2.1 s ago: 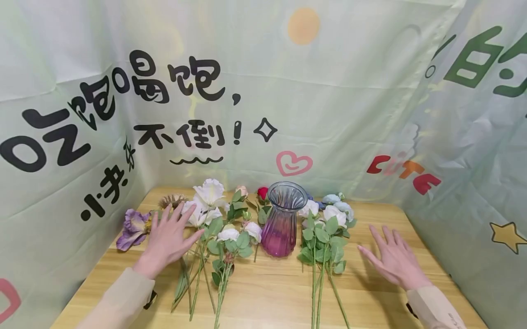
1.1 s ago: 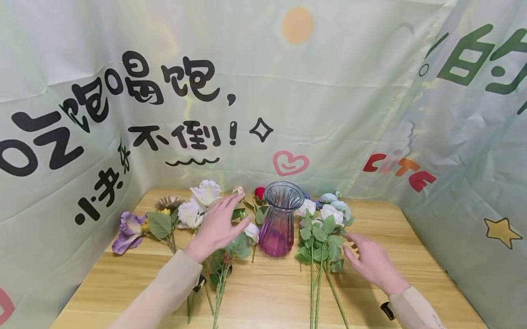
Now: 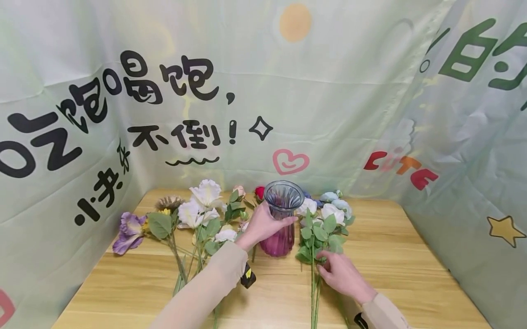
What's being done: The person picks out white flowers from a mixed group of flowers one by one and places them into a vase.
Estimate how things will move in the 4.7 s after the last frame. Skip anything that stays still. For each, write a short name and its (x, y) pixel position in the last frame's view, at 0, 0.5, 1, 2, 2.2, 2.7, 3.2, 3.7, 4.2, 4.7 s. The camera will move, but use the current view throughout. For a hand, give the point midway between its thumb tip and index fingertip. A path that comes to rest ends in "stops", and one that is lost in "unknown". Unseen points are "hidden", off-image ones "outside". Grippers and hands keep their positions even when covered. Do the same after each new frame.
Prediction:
white rose with leafy stem: (311, 238) (311, 238) (312, 239) (313, 233) (314, 228) (316, 209) (320, 179) (316, 142) (325, 123) (315, 138)
right hand: (321, 265) (319, 268) (315, 268) (316, 260) (317, 254) (319, 233) (321, 201) (314, 163) (315, 149) (309, 163)

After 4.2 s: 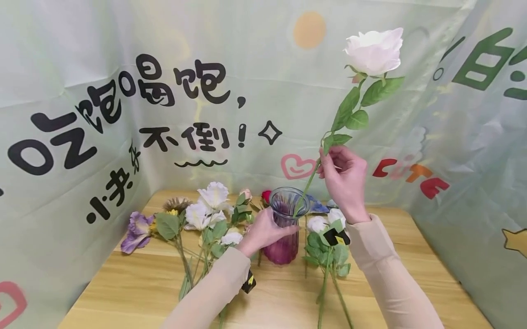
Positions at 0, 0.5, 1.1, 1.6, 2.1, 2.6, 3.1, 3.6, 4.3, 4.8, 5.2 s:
white rose with leafy stem: (336, 128) (326, 143) (299, 168) (289, 191) (283, 183) stops
right hand: (326, 154) (319, 167) (303, 189) (304, 195) (319, 200) (330, 219) (333, 245) (327, 267) (322, 278) (327, 276) (328, 271)

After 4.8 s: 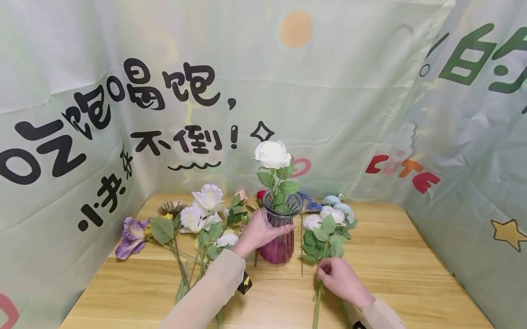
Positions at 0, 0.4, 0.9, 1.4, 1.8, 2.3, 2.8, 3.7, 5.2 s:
white rose with leafy stem: (327, 243) (326, 242) (325, 242) (325, 238) (328, 231) (328, 211) (326, 185) (355, 137) (297, 180)
right hand: (322, 274) (324, 268) (325, 265) (325, 263) (327, 253) (329, 227) (326, 201) (339, 156) (318, 211)

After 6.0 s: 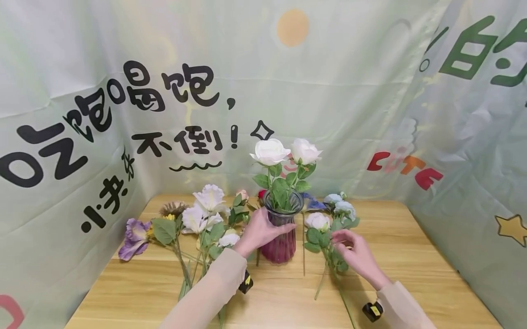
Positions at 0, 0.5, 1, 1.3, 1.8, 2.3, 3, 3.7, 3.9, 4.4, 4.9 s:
white rose with leafy stem: (325, 250) (325, 250) (325, 250) (326, 250) (329, 247) (332, 243) (335, 232) (339, 208) (340, 197) (338, 171) (333, 150)
right hand: (340, 242) (343, 268) (335, 282) (334, 280) (337, 271) (341, 262) (344, 249) (344, 223) (343, 212) (338, 184) (335, 171)

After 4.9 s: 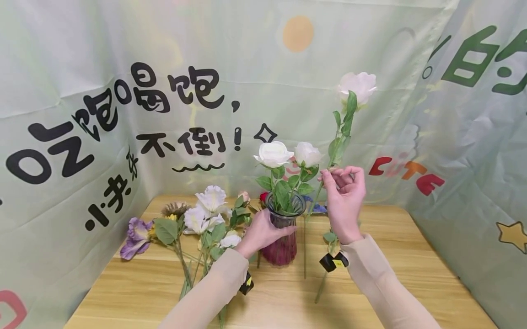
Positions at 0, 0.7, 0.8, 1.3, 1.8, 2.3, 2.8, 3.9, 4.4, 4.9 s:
white rose with leafy stem: (336, 153) (333, 150) (327, 152) (308, 165) (292, 184) stops
left hand: (297, 220) (296, 220) (296, 219) (295, 219) (295, 220) (295, 219) (295, 219) (294, 217) (250, 216) (208, 228)
right hand: (338, 174) (326, 175) (322, 178) (309, 187) (315, 200) (324, 208) (325, 220) (315, 241) (307, 251) (293, 262)

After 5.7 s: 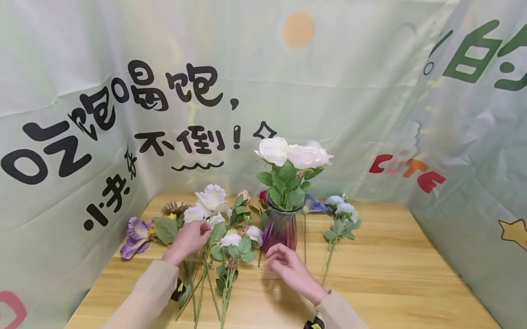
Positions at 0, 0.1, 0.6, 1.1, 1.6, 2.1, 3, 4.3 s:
white iris with ruffled petals: (209, 214) (209, 214) (210, 216) (208, 214) (206, 205) (202, 186) (206, 142) (240, 155)
left hand: (214, 233) (214, 233) (214, 231) (210, 227) (208, 218) (208, 197) (217, 153) (251, 160)
right hand: (271, 262) (271, 262) (270, 265) (272, 264) (305, 228) (292, 212) (280, 214) (280, 218)

